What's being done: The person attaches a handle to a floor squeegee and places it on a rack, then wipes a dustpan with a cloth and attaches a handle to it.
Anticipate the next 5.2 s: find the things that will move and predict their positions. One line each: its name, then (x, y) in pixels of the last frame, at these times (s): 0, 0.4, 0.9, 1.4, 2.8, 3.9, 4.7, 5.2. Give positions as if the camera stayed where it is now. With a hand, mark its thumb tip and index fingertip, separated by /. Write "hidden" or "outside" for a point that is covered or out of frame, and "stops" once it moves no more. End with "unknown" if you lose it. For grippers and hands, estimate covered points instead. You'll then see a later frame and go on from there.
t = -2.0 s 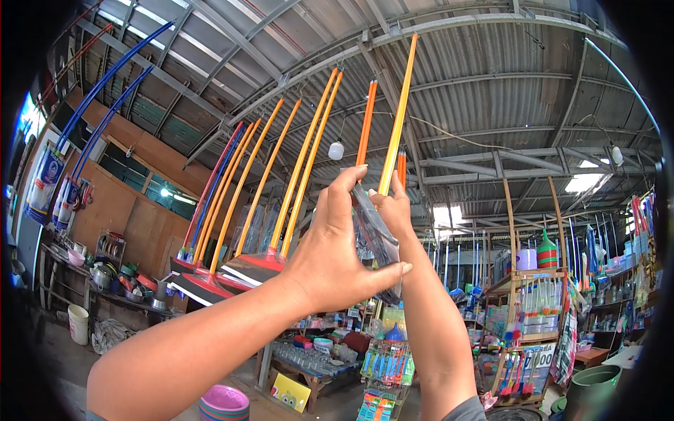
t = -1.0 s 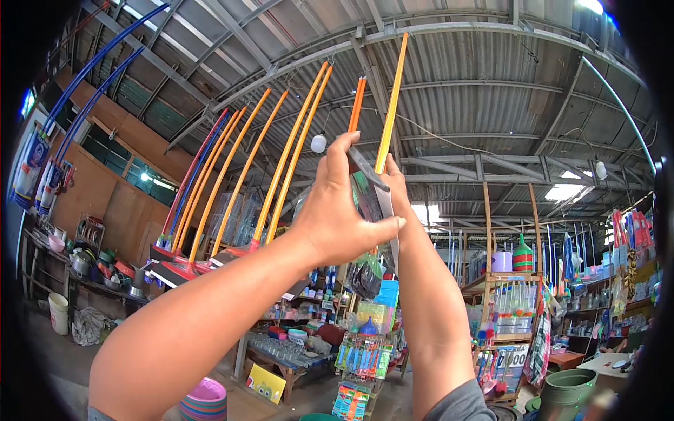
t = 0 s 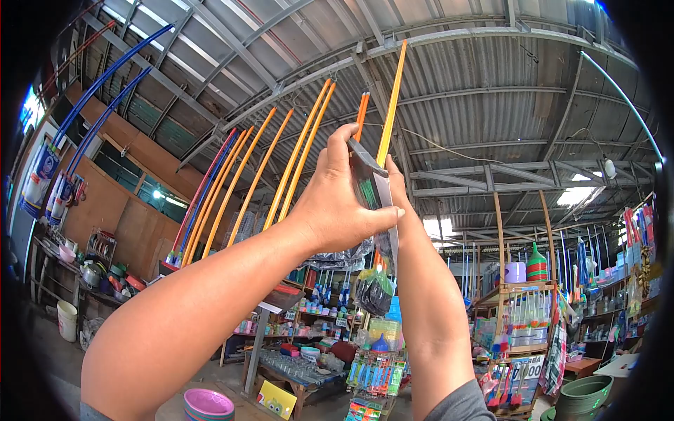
red floor squeegee with yellow handle: (382, 156) (380, 163) (376, 173) (374, 190) (376, 169) (402, 171) (395, 168) (401, 173)
left hand: (391, 212)/(353, 129) (381, 221)/(347, 135) (379, 232)/(345, 143) (373, 262)/(336, 169) (374, 238)/(342, 147) (390, 218)/(337, 152) (380, 216)/(327, 154) (373, 228)/(322, 166)
right hand: (364, 171)/(379, 155) (364, 178)/(384, 160) (362, 184)/(379, 167) (360, 202)/(384, 183) (362, 185)/(387, 163) (396, 185)/(414, 161) (393, 184)/(410, 159) (393, 191)/(411, 165)

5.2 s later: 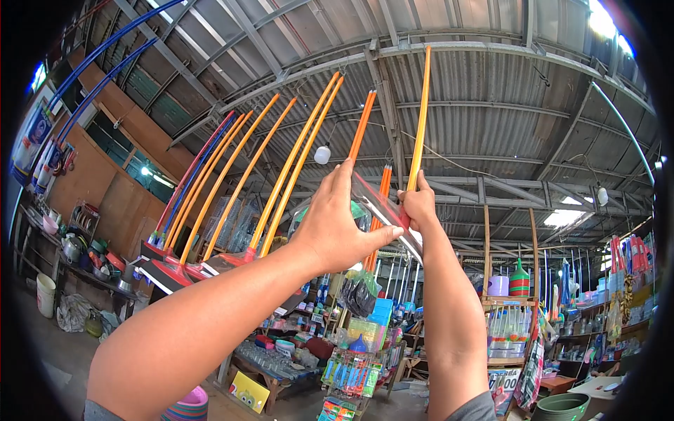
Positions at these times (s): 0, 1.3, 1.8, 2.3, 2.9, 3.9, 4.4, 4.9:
red floor squeegee with yellow handle: (414, 177) (407, 216) (379, 283) hidden hidden hidden hidden hidden
left hand: (392, 232)/(343, 159) (347, 308)/(293, 224) outside/(176, 399) unknown
right hand: (402, 194)/(421, 170) (391, 236)/(423, 210) outside unknown

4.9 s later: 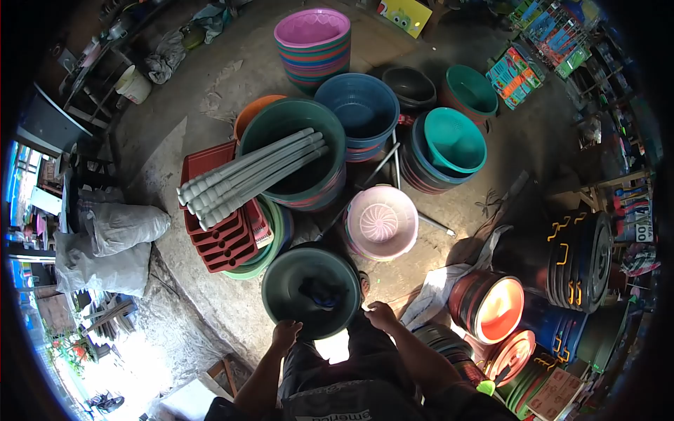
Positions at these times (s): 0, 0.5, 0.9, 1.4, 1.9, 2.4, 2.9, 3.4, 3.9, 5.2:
gray handle with black tip: (372, 175) (372, 175) (372, 175) (372, 175) (366, 178) (367, 177) (368, 171) (379, 162) (385, 150) (355, 143)
gray handle with black tip: (397, 163) (397, 163) (397, 163) (397, 163) (397, 163) (397, 163) (398, 144) (405, 134) (414, 123) (361, 115)
gray handle with black tip: (423, 216) (423, 216) (423, 216) (423, 216) (423, 216) (401, 210) (405, 201) (409, 203) (413, 194) (482, 144)
left hand: (302, 324)/(296, 322) (315, 304)/(309, 301) (368, 232)/(358, 227) (395, 173)/(390, 164) (392, 169)/(383, 163) (391, 164)/(380, 164) (392, 154)/(385, 156) (399, 151)/(395, 148) (405, 138)/(401, 134) (381, 150)/(374, 144)
right hand: (364, 313)/(368, 307) (393, 289)/(396, 282) (438, 234)/(439, 231) (415, 208)/(416, 211) (418, 210)/(416, 210) (428, 211)/(423, 212) (429, 201)/(423, 202) (435, 203)/(428, 204) (440, 196)/(439, 196) (500, 149)/(508, 141)

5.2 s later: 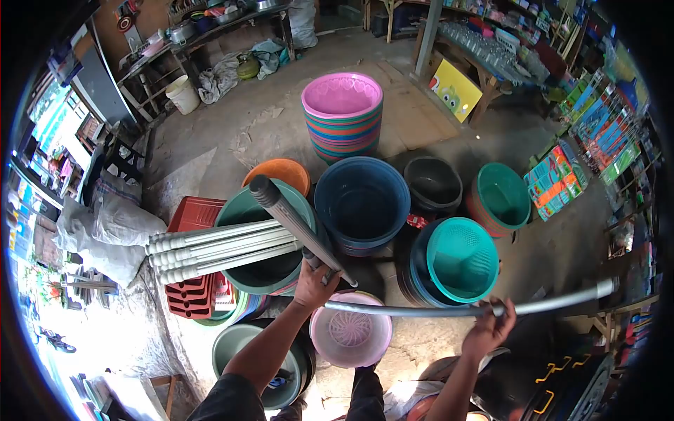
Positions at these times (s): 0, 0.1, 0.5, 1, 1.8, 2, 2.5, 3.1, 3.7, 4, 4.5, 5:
gray handle with black tip: (312, 261) (298, 265) (208, 309) (158, 345) (164, 301) (173, 296) (189, 275) (236, 279) stops
gray handle with black tip: (310, 240) (295, 245) (207, 287) (155, 306) (169, 276) (182, 264) (192, 255) (156, 280) (159, 340) (200, 354) (190, 342) (178, 371)
gray handle with black tip: (458, 312) (458, 310) (437, 335) (328, 280) (276, 283) (261, 297) (264, 298) (256, 293) (240, 282) stops
left hand: (340, 276)/(335, 266) (330, 280)/(324, 271) (259, 320)/(248, 309) (207, 347)/(189, 336) (204, 310)/(193, 300) (212, 307)/(202, 295) (214, 283)/(208, 274) (191, 307)/(186, 298) (192, 359)/(191, 355) (212, 359)/(216, 358) (209, 351)/(204, 346) (232, 375)/(224, 356)
right hand: (490, 311)/(506, 301) (482, 300)/(502, 288) (500, 292)/(514, 276) (359, 307)/(358, 305) (277, 305)/(275, 303) (272, 305)/(270, 302) (270, 294)/(268, 292) (265, 292)/(262, 291) (261, 327)/(265, 322) (304, 404)/(307, 386) (292, 372)/(288, 346) (124, 378)/(126, 370)

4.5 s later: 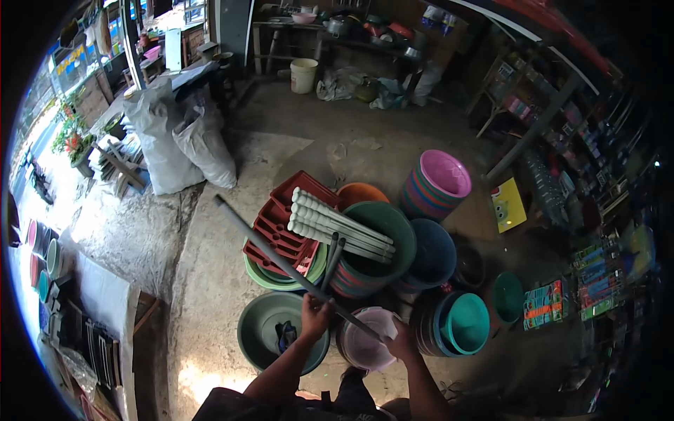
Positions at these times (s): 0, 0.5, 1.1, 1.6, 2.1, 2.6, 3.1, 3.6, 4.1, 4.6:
gray handle with black tip: (311, 288) (329, 306) (347, 274) (336, 261) (333, 257) stops
left hand: (329, 302)/(320, 297) (334, 328)/(331, 311) (298, 317)/(289, 306) (302, 303)/(296, 295) (285, 289)/(284, 287) (282, 286)/(281, 279) (272, 271)/(269, 265) (255, 296)/(257, 283) (236, 285)/(239, 276) (250, 217)/(254, 215)
right hand: (384, 337)/(393, 318) (308, 296)/(320, 289) (342, 264)/(349, 265) (329, 263)/(340, 265) (329, 260)/(345, 260) (324, 264)/(341, 263) (316, 258)/(335, 260) (283, 322)/(295, 324) (269, 327)/(277, 329) (256, 271)/(265, 278)

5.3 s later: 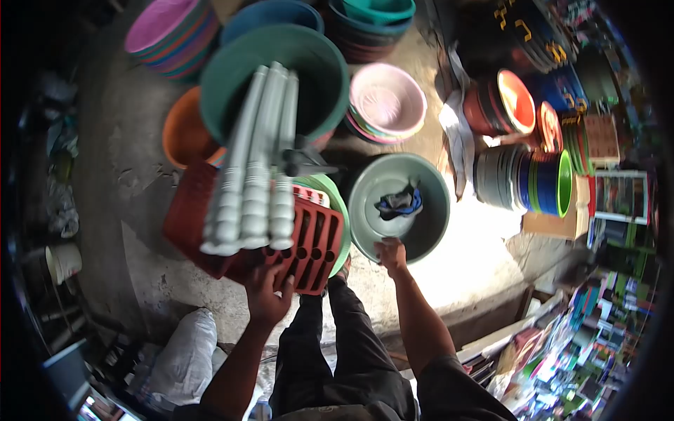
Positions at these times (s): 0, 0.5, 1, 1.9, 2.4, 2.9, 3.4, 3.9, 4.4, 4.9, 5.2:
blue and gray cloth: (399, 202) (397, 203) (377, 253) (233, 308) hidden hidden hidden hidden hidden hidden hidden
red-brown dustpan: (194, 214) (194, 214) (194, 214) (166, 210) (78, 219) (42, 239) (70, 263) (79, 196) (115, 200) (95, 253) (107, 333)
left hand: (292, 282)/(283, 269) (383, 262)/(379, 245) (362, 289)/(353, 273) (163, 259)/(149, 243) (50, 345)/(47, 314) unknown
right hand: (374, 246)/(382, 240) (393, 216)/(400, 211) (378, 262)/(371, 252) (241, 324)/(254, 306) unknown

